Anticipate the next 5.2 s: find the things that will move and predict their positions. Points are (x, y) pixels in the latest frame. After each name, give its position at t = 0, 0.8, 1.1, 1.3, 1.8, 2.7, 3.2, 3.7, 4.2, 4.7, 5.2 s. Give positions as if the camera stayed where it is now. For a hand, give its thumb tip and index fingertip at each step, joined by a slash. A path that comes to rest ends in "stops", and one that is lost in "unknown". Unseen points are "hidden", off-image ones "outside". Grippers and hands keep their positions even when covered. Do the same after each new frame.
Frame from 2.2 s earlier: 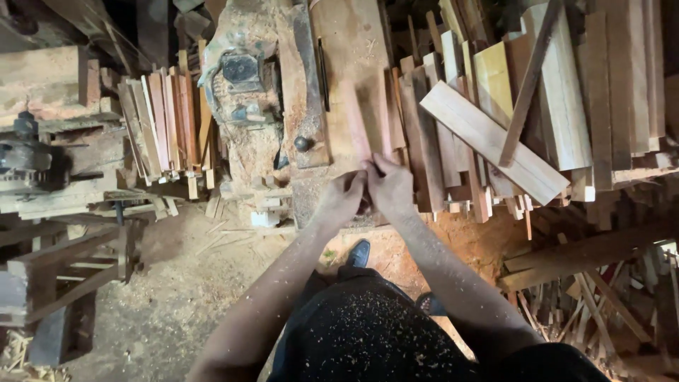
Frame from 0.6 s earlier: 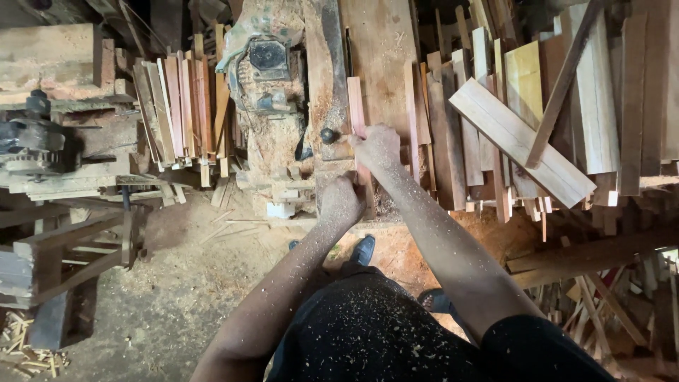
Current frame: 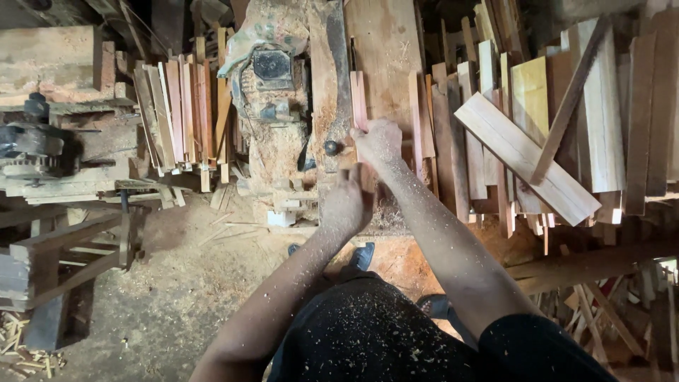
pinkish wood strip: (363, 140) (361, 118) (361, 110) (360, 105) (360, 94) (373, 171) (363, 178) (362, 168) (361, 159) (361, 157) (361, 143)
left hand: (370, 198)/(361, 169) (369, 186)/(367, 159) (366, 180)/(366, 151) (365, 170)/(367, 145) (362, 156)/(366, 136) (365, 185)/(361, 201) (382, 247)/(357, 207) (374, 247)/(361, 199) (365, 237)/(361, 191) (370, 209)/(370, 183) (374, 196)/(369, 174)
right hand: (350, 134)/(359, 135) (369, 143)/(371, 147) (369, 136)/(369, 140) (368, 131)/(368, 133) (369, 117)/(368, 116) (367, 179)/(368, 155) (360, 172)/(364, 169) (359, 163)/(364, 159) (358, 160)/(361, 155) (358, 172)/(365, 166) (356, 159)/(363, 155)

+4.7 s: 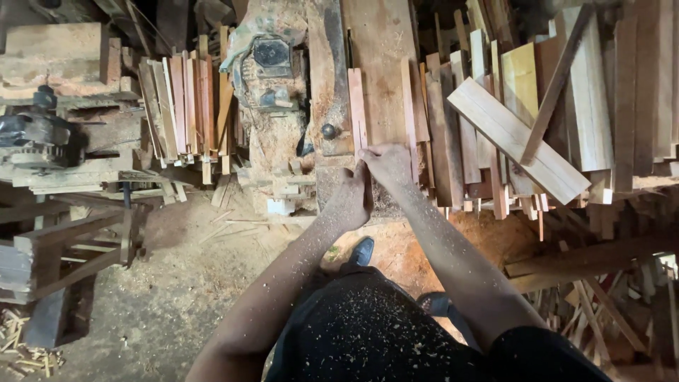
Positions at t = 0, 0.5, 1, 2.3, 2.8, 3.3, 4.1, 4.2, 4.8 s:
pinkish wood strip: (360, 138) (360, 125) (358, 112) (364, 157) (392, 152) (381, 151) (336, 130) (295, 130) (157, 107)
thin pale wood strip: (408, 121) (408, 121) (408, 121) (408, 121) (403, 119) (397, 124) (351, 123) (314, 123) (172, 101)
left hand: (369, 187)/(368, 163) (372, 175)/(367, 155) (364, 172)/(363, 135) (386, 214)/(368, 190) (385, 190)/(386, 183) (389, 189)/(380, 189) (350, 194)/(345, 181) (322, 192)/(315, 174) (170, 141)/(169, 137)
right hand: (357, 154)/(363, 150) (354, 142)/(361, 139) (355, 126)/(361, 124) (365, 178)/(368, 181) (397, 163)/(406, 160) (394, 169)/(406, 164) (342, 223)/(343, 177) (312, 223)/(312, 174) (174, 165)/(185, 140)

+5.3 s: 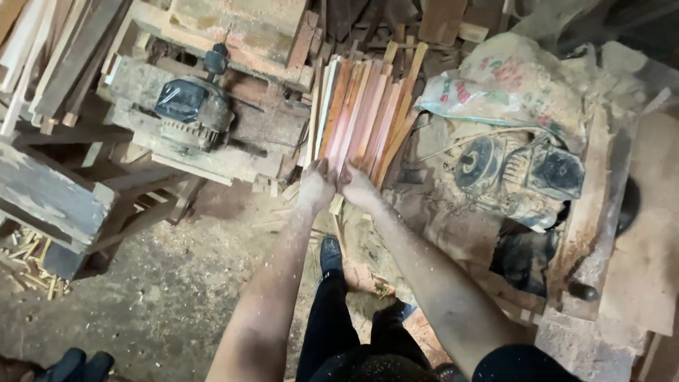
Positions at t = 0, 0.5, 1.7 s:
left hand: (337, 169)/(328, 161) (410, 243)/(404, 223) outside
right hand: (339, 187)/(343, 158) (403, 246)/(401, 210) outside

